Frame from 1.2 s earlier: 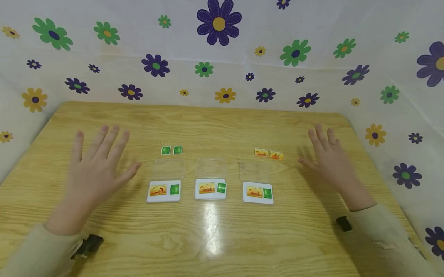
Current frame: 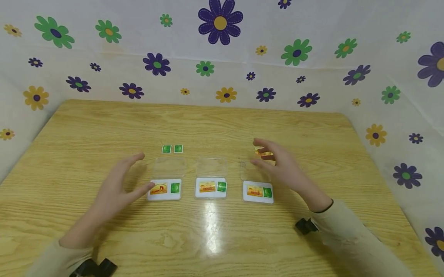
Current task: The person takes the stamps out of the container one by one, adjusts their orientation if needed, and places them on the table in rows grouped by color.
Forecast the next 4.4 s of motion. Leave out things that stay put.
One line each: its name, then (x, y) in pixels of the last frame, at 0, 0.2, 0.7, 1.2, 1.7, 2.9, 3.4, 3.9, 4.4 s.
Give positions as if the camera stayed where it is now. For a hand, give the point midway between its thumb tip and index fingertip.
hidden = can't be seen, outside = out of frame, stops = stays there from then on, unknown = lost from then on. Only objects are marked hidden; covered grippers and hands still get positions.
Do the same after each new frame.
yellow-orange stamp: (159, 189) (159, 189) (159, 189) (159, 189) (159, 189) (157, 189) (164, 182) (182, 171) (207, 163)
left hand: (152, 168) (153, 171) (156, 177) (161, 184) stops
right hand: (253, 150) (243, 153) (222, 161) (197, 167) (171, 175) (163, 186) (169, 179) (186, 169) (210, 161)

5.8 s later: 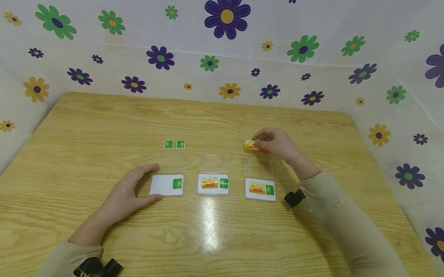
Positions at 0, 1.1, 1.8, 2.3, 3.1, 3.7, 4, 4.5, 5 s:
right hand: (254, 141) (251, 146) (251, 146) (252, 145) (253, 140) (212, 166) (194, 172) (181, 183) (182, 184)

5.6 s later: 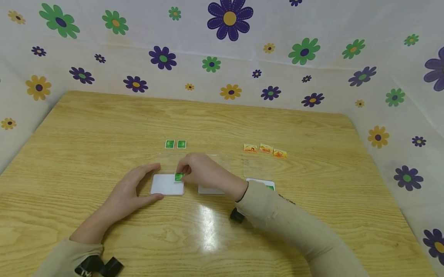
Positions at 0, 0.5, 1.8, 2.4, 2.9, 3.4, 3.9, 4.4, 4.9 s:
green square stamp: (179, 177) (186, 152) (193, 144) stops
right hand: (183, 177) (191, 152) (197, 143) (200, 152) (208, 160) (217, 168) (217, 171) (216, 172) (214, 179)

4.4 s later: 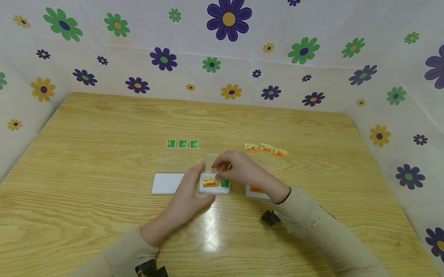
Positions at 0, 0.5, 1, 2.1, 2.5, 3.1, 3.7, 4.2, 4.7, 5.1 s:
yellow-orange stamp: (211, 182) (211, 182) (212, 183) (249, 165) (278, 153) (294, 153) stops
right hand: (216, 172) (215, 178) (214, 181) (251, 164) (279, 154) (294, 151) (294, 152) (295, 148) (256, 156) (229, 177)

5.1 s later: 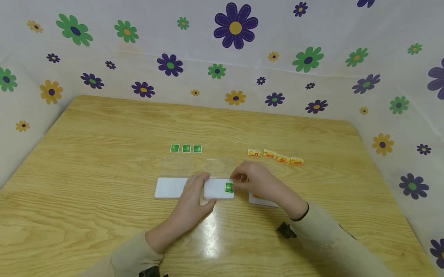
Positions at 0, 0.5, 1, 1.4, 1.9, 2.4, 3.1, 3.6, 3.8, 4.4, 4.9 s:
green square stamp: (230, 187) (229, 188) (229, 189) (226, 181) (213, 161) (207, 150) stops
right hand: (232, 182) (230, 188) (229, 189) (227, 181) (216, 162) (208, 150) (209, 149) (209, 149) (209, 149) (214, 152) (224, 161)

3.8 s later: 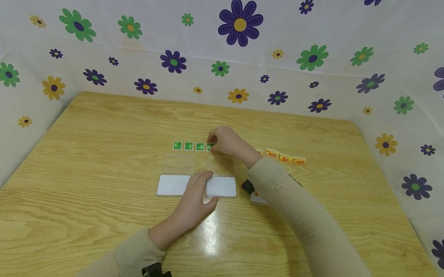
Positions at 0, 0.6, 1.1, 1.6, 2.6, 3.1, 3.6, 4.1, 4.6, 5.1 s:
left hand: (216, 185) (216, 185) (216, 184) (216, 184) (216, 184) (224, 183) (251, 189) (261, 188) stops
right hand: (211, 147) (217, 150) (227, 159) (241, 170) (263, 182) (269, 185) (269, 186) (268, 186) (265, 189) (263, 192)

